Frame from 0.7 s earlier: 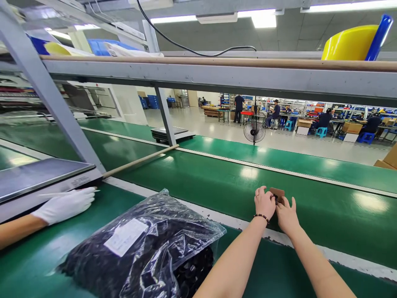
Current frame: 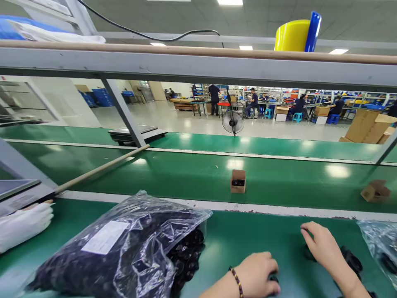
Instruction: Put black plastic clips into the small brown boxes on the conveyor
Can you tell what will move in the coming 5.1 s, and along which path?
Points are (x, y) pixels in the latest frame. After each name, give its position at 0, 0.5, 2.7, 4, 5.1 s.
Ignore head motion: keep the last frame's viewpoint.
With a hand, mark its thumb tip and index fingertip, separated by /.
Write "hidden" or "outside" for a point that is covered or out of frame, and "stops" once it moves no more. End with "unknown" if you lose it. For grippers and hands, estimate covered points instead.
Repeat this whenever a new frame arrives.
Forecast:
black plastic ring clip: (273, 280) hidden (271, 241) (271, 201) (211, 182)
black plastic ring clip: (308, 252) (308, 252) (308, 252) (277, 184) (215, 182)
left hand: (281, 295)/(276, 278) outside (269, 241)/(271, 244) (267, 203)/(270, 206) outside/(303, 273)
right hand: (303, 229)/(300, 230) (318, 247)/(316, 250) (306, 250)/(305, 249) (286, 198)/(280, 187) (280, 224)/(276, 217)

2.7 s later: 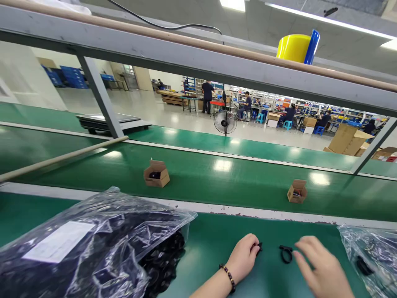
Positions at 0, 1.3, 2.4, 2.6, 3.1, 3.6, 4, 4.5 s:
black plastic ring clip: (259, 247) (262, 205) (203, 181) stops
black plastic ring clip: (286, 254) (267, 188) (207, 181) stops
left hand: (255, 247)/(256, 251) (256, 208)/(258, 211) outside/(288, 281) outside outside outside outside outside
right hand: (292, 256)/(290, 256) (274, 203)/(269, 192) (267, 230)/(263, 223) (267, 229)/(263, 223) (264, 230)/(260, 226) (264, 230)/(260, 229) (262, 230)/(258, 231) (260, 234)/(255, 232)

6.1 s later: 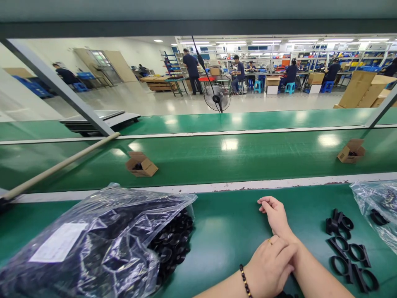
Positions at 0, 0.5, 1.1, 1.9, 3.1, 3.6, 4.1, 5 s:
black plastic ring clip: (329, 226) (329, 226) (329, 226) (331, 220) (260, 154) (235, 152) stops
black plastic ring clip: hidden hidden (280, 296) (263, 256) (263, 233) (241, 168) (239, 157) (156, 165)
left hand: (289, 269)/(295, 257) (295, 275)/(300, 270) outside/(292, 295) (267, 237)/(272, 239) (276, 239)/(276, 238) (250, 172)/(254, 171) (237, 163)/(243, 160) (306, 293)/(311, 282)
right hand: (262, 201)/(259, 202) (261, 202)/(258, 203) (272, 195)/(270, 194) (327, 216)/(334, 228) (279, 164)/(276, 164) (273, 175)/(268, 166) (268, 187)/(263, 184) (270, 198)/(265, 196)

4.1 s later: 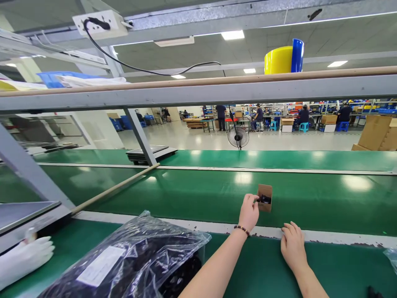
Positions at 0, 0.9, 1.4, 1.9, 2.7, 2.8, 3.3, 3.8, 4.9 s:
black plastic ring clip: (259, 200) (205, 206) stops
black plastic ring clip: outside outside outside outside outside outside outside outside (352, 236)
left hand: (255, 204)/(260, 200) outside outside outside outside outside outside unknown
right hand: (286, 236)/(280, 231) (288, 251)/(282, 247) (281, 252)/(277, 251) (281, 253)/(276, 252) (287, 249)/(281, 247) (287, 250)/(283, 247) (287, 250)/(282, 248) (286, 249)/(280, 248) (358, 239)/(353, 241)

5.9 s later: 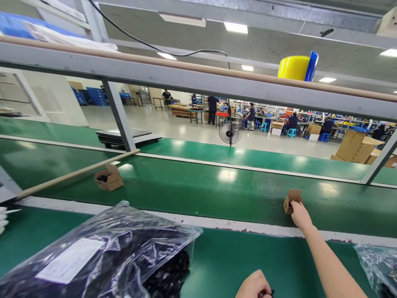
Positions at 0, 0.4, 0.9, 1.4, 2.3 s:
black plastic ring clip: (269, 294) (272, 254) (267, 222) (263, 199) (263, 199)
left hand: outside (265, 249)/(269, 256) (276, 198)/(277, 202) (263, 232)/(269, 232) outside
right hand: (296, 210)/(290, 202) (278, 257)/(275, 241) (270, 256)/(266, 247) (277, 255)/(271, 245) (277, 256)/(272, 250)

